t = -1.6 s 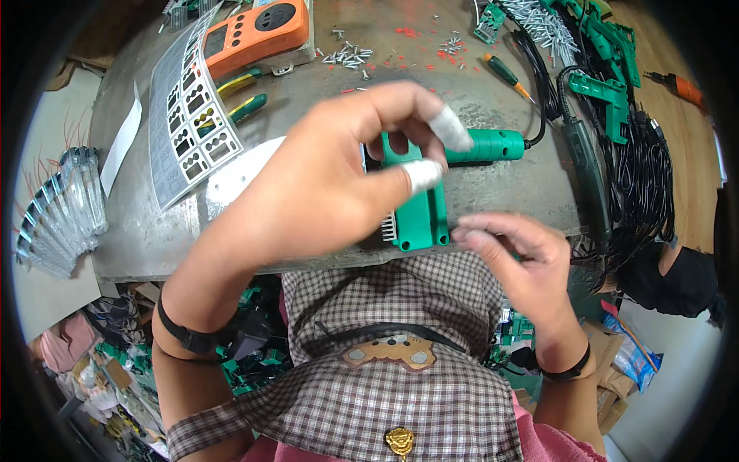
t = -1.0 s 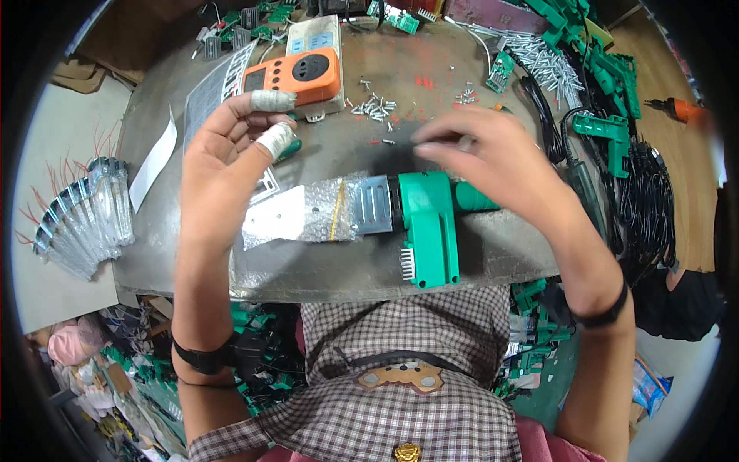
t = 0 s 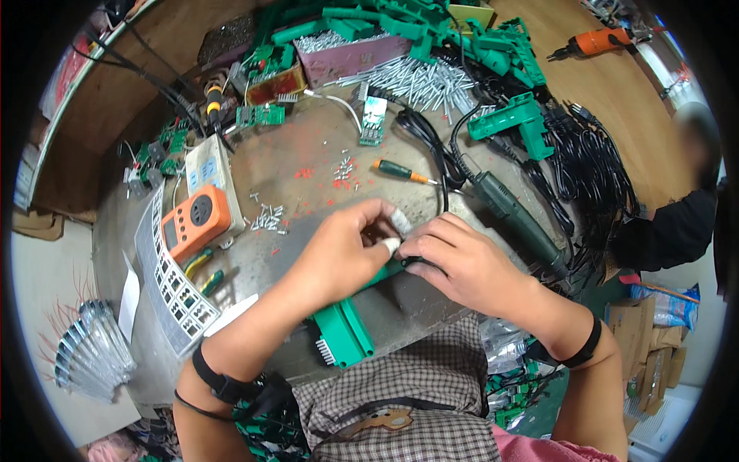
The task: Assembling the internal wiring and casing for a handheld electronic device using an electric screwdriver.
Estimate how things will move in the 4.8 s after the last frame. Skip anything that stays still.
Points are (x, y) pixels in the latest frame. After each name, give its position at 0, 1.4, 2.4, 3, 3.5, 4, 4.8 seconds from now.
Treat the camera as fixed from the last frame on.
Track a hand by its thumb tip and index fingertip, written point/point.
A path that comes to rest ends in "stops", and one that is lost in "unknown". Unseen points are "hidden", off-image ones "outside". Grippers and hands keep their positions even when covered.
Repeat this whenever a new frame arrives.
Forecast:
green handheld welding device with wrapped metal plate: (336, 314) (336, 314) (336, 314) (339, 338) (328, 277) (336, 277) (349, 285)
dark electric screwdriver: (516, 222) (516, 222) (516, 222) (552, 224) (437, 217) (432, 195) (366, 402)
left hand: (392, 246)/(398, 226) (329, 244)/(327, 228) (354, 273)/(373, 252) (374, 278)/(371, 220) (401, 271)/(389, 211) (413, 267)/(391, 207) (360, 341)/(382, 286)
right hand: (419, 265)/(409, 251) (459, 271)/(453, 259) (361, 327)/(361, 304) (578, 244)/(536, 160) (477, 294)/(458, 258) (478, 173)/(459, 173) outside/(392, 443)

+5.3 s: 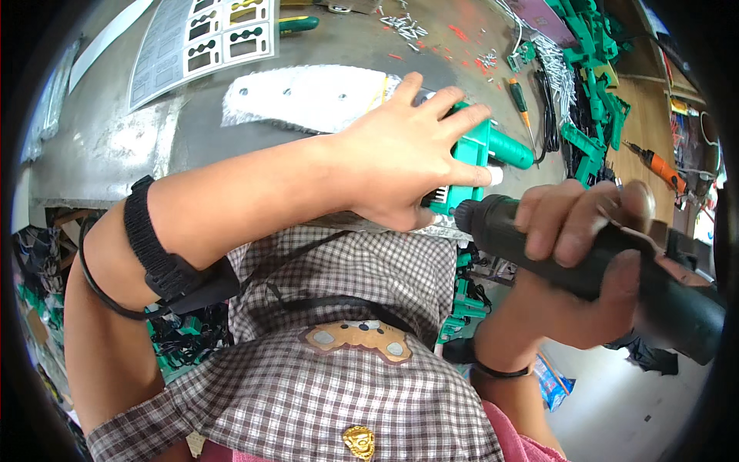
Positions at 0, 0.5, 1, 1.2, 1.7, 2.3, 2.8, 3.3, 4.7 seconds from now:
green handheld welding device with wrapped metal plate: (470, 146) (471, 142) (462, 137) (462, 159) (471, 229) (447, 155) (440, 162) (444, 158) (455, 153)
dark electric screwdriver: (589, 260) (641, 240) (616, 43) (607, 34) (660, 209) (559, 164) (555, 151) (551, 145) (553, 184)
left hand: (417, 205)/(483, 176) (412, 208)/(491, 170) (465, 158)/(438, 88) (464, 153)/(444, 90) (545, 145)/(569, 85) (390, 191)/(410, 115) (391, 206)/(407, 117) (400, 196)/(417, 117) (406, 182)/(431, 113)
right hand: (645, 289)/(622, 230) (602, 332)/(610, 261) (657, 112)/(627, 97) (635, 109)/(603, 70) (692, 239)/(698, 207) (605, 176)/(590, 160) (608, 170)/(593, 156) (605, 164)/(589, 153) (611, 215)/(593, 198)

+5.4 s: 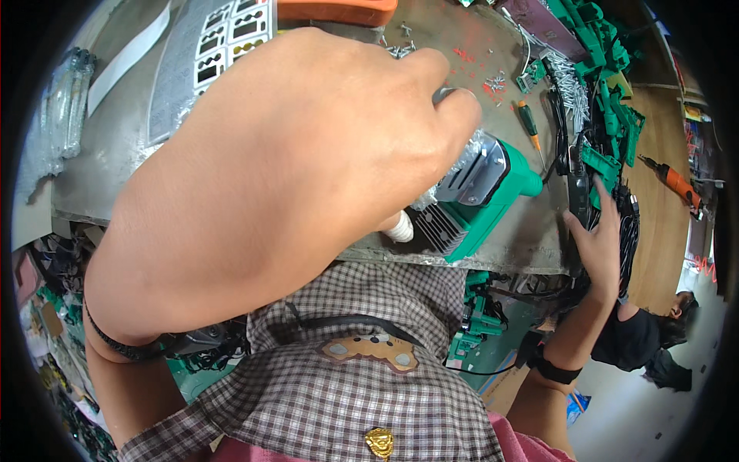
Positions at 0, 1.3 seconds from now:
green handheld welding device with wrapped metal plate: (483, 185) (410, 128)
left hand: (374, 172)/(462, 108) (204, 61)/(199, 10)
right hand: (570, 222)/(596, 183) (232, 28)/(237, 34)

